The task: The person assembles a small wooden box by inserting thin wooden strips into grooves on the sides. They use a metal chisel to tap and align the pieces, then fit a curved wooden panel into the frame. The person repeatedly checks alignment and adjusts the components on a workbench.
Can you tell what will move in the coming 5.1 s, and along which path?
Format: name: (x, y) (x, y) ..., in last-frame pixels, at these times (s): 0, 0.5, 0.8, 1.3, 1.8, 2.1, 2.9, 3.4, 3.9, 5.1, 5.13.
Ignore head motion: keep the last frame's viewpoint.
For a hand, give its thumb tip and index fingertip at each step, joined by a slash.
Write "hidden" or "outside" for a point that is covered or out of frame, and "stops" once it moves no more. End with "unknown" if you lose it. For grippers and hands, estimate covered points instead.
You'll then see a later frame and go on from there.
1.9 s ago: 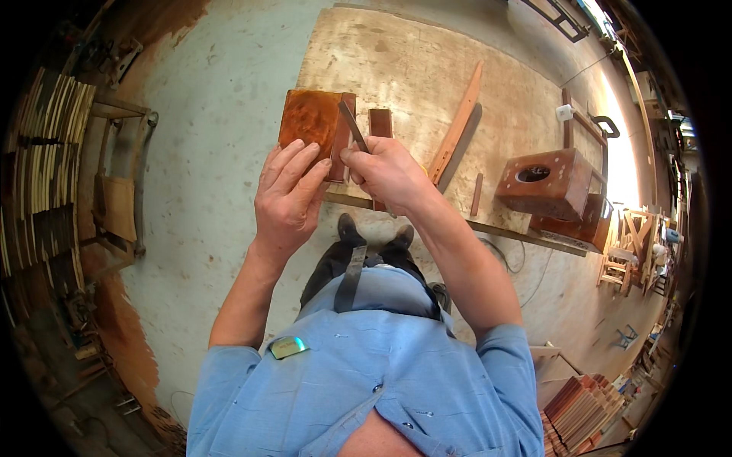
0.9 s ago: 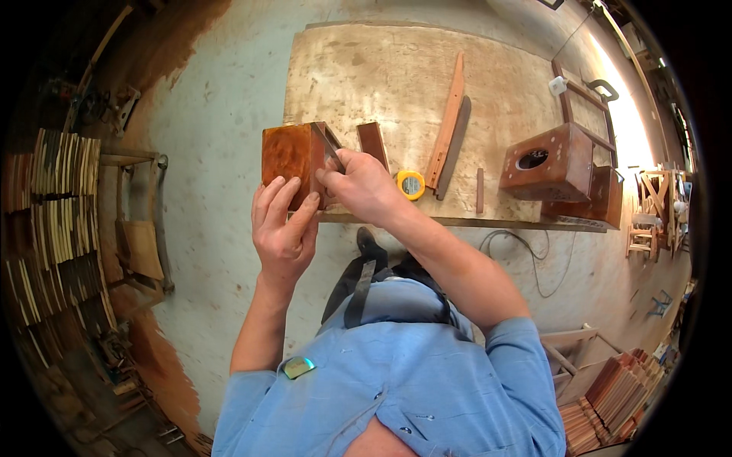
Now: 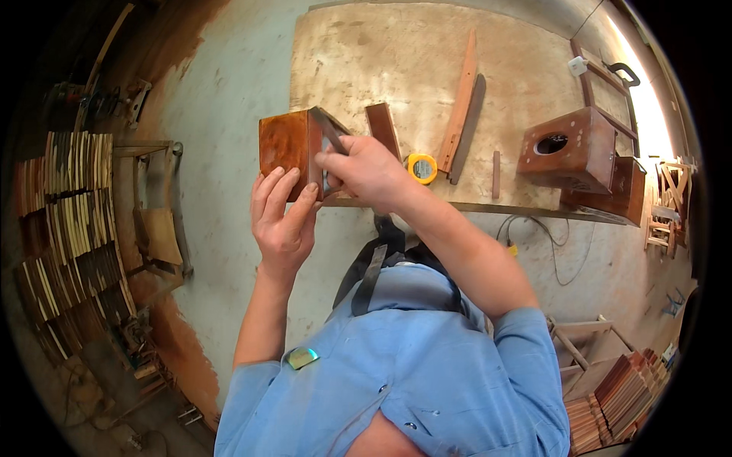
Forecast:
glossy wooden box with orange-brown end: (300, 150) (301, 152) (302, 152) (315, 156) (320, 155) (318, 157) (276, 167) (269, 171) stops
flat metal chisel: (339, 145) (338, 144) (351, 144) (400, 164) (428, 183) (435, 181) (405, 175) (365, 153) (349, 148) stops
thin wooden strip: (315, 151) (312, 152) (312, 151) (305, 153) (299, 145) (291, 146) (208, 167) (203, 172) (208, 173) stops
left hand: (314, 200)/(314, 186) (311, 200)/(303, 180) (315, 203)/(313, 184) (312, 206)/(310, 186) (315, 164)/(260, 142) (309, 159)/(260, 139) (212, 168)/(204, 157) (205, 171)/(206, 158) (208, 172)/(211, 159) (199, 168)/(213, 157) (199, 168)/(213, 157)
right hand: (321, 158)/(328, 168) (320, 162)/(330, 177) (334, 159)/(343, 177) (385, 172)/(392, 189) (415, 189)/(420, 203) (423, 187)/(427, 202) (394, 185)/(393, 193) (355, 160)/(352, 164) (337, 146)/(335, 141) (341, 145)/(342, 136) (341, 145)/(342, 136)

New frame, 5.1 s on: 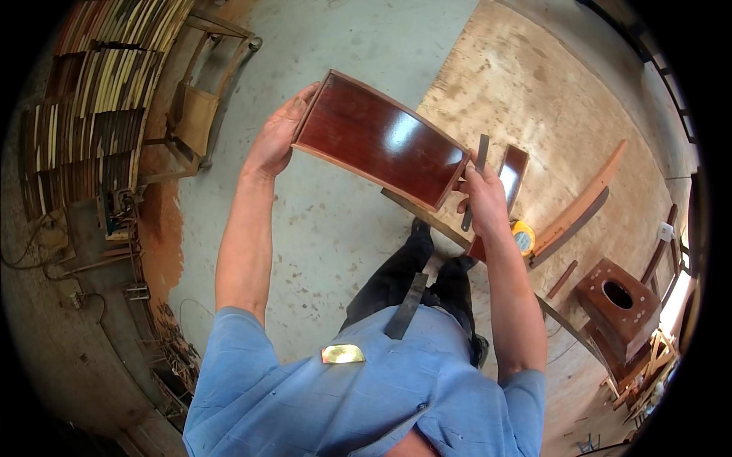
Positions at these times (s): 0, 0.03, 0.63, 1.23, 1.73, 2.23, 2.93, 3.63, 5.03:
glossy wooden box with orange-brown end: (381, 139) (381, 139) (387, 139) (400, 145) (399, 143) (396, 143) (413, 152) (473, 197) (472, 204)
flat metal chisel: (477, 174) (477, 173) (479, 177) (503, 195) (510, 223) (510, 242) (513, 249) (535, 275) (586, 351)
thin wooden strip: (310, 107) (311, 107) (320, 110) (335, 114) (326, 107) (318, 105) (339, 102) (443, 159) (590, 335)
left hand: (302, 94)/(320, 87) (302, 94)/(320, 87) (309, 97)/(326, 87) (326, 105)/(336, 89) (318, 99)/(330, 86) (311, 96)/(320, 84) (342, 116)/(339, 85) (446, 176)/(450, 133) (579, 342)/(591, 326)
right hand: (469, 167)/(468, 153) (469, 167)/(469, 153) (471, 169)/(472, 155) (495, 182)/(487, 179) (500, 215)/(492, 215) (501, 237)/(494, 237) (504, 251)/(493, 257) (529, 279)/(517, 282) (583, 348)/(579, 343)

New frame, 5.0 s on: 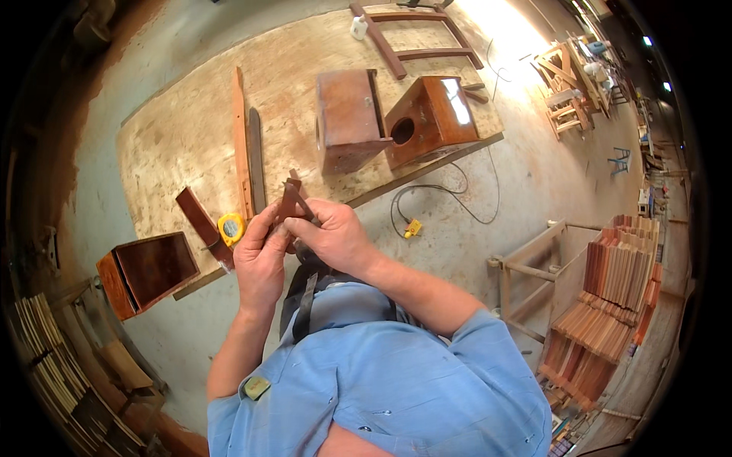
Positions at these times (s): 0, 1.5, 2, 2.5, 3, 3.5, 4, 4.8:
dark red wooden box with dusty sides: (349, 119) (349, 119) (349, 119) (331, 112) (321, 118) (293, 132) (274, 148) (271, 154)
flat metal chisel: (309, 213) (383, 88) (382, 90) (374, 93) (377, 109) (362, 140) (344, 152) (343, 151)
thin wooden strip: (287, 206) (370, 109) (370, 108) (367, 108) (360, 109) (283, 115) (221, 146) (209, 158)
left hand: (283, 224)/(283, 200) (365, 153)/(362, 119) (366, 151)/(375, 126) (360, 152)/(371, 126) (351, 151)/(360, 127) (297, 150)/(275, 134) (222, 164)/(215, 156) (209, 175)/(204, 160)
right hand: (290, 221)/(285, 224) (372, 100)/(370, 107) (373, 100)/(374, 108) (373, 104)/(372, 105) (376, 120)/(368, 117) (361, 146)/(355, 144) (345, 159)/(340, 154) (342, 160)/(337, 156)

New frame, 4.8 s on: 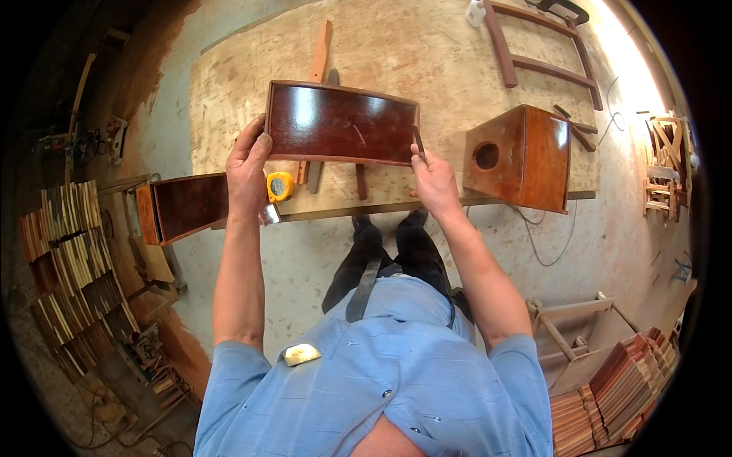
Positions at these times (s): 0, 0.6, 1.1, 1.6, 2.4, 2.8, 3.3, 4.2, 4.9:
dark red wooden box with dusty sides: (342, 123) (340, 125) (338, 124) (339, 130) (355, 116) (356, 109) (360, 136) (393, 138) (393, 138)
flat metal chisel: (420, 146) (420, 147) (423, 146) (422, 146) (459, 140) (354, 182) (396, 232) (413, 196) (402, 213)
thin wooden strip: (268, 117) (265, 119) (264, 120) (258, 126) (278, 114) (281, 100) (294, 157) (319, 212) (360, 203)
thin wooden strip: (361, 179) (361, 179) (361, 179) (361, 179) (361, 179) (361, 179) (382, 225) (391, 197) (385, 207)
left hand: (262, 136)/(263, 117) (256, 135)/(263, 117) (254, 133)/(261, 118) (260, 133)/(262, 116) (286, 122)/(287, 110) (286, 106)/(288, 93) (306, 164)/(307, 151) (333, 210)/(332, 207) (381, 209)/(387, 203)
right hand: (415, 157)/(413, 149) (415, 156)/(411, 148) (415, 155)/(411, 147) (415, 154)/(411, 145) (443, 143)/(441, 140) (362, 187)/(371, 179) (397, 239)/(396, 233) (402, 203)/(392, 207) (391, 221)/(384, 231)

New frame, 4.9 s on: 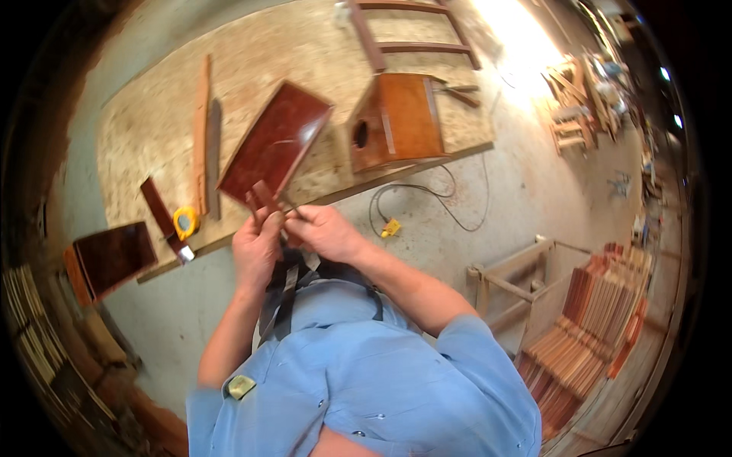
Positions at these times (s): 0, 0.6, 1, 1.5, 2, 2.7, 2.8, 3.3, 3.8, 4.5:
flat metal chisel: (296, 210) (413, 156) (488, 117) (481, 124) (428, 144) (450, 158) (454, 160) (484, 182) (329, 198) (274, 162)
thin wooden strip: (254, 210) (311, 175) (288, 198) (312, 190) (319, 163) (326, 158) (326, 158) (326, 158) (326, 158) hidden
thin wooden strip: (271, 202) (460, 159) (494, 117) (490, 119) (430, 131) (449, 142) (453, 144) (486, 165) (279, 208) (258, 152)
thin wooden strip: hidden (423, 128) (423, 128) (423, 128) (423, 128) (437, 142) (439, 145) (460, 167) (247, 226) (240, 215)
left hand: (275, 211)/(281, 206) (324, 188)/(325, 184) (279, 199)/(292, 203) (307, 187)/(306, 190) (316, 176)/(310, 168) (305, 230)/(299, 216) (311, 228)/(304, 214) (394, 220)/(405, 203) (240, 226)/(250, 207) (236, 210)/(244, 206)
right hand: (288, 220)/(286, 233) (413, 176)/(403, 177) (472, 121)/(461, 124) (468, 124)/(460, 129) (421, 144)/(420, 147) (417, 136)/(415, 135) (427, 137)/(425, 140) (454, 197)/(451, 197) (314, 219)/(319, 217) (284, 160)/(291, 158)

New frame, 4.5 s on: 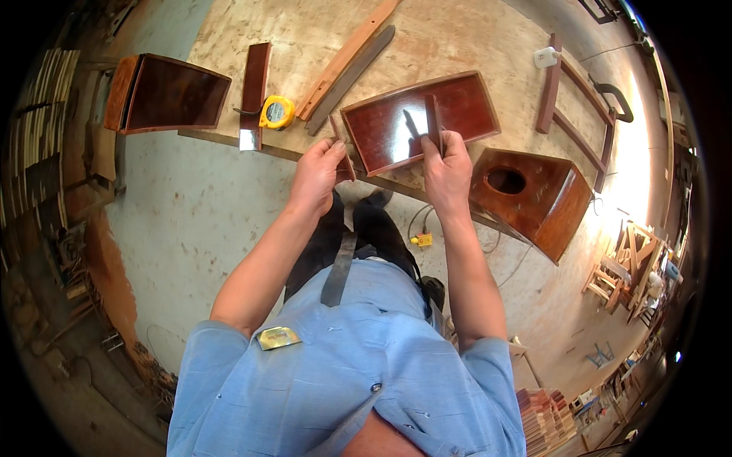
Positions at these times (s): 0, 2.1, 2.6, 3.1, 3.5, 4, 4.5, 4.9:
thin wooden strip: (433, 126) (427, 120) (428, 120) (426, 120) (423, 120) (418, 121) (424, 122) (425, 120)
thin wooden strip: (342, 151) (349, 159) (350, 160) (350, 159) (349, 160) (346, 165) (348, 164) (350, 159)
left hand: (341, 143)/(349, 143) (357, 139)/(353, 142) stops

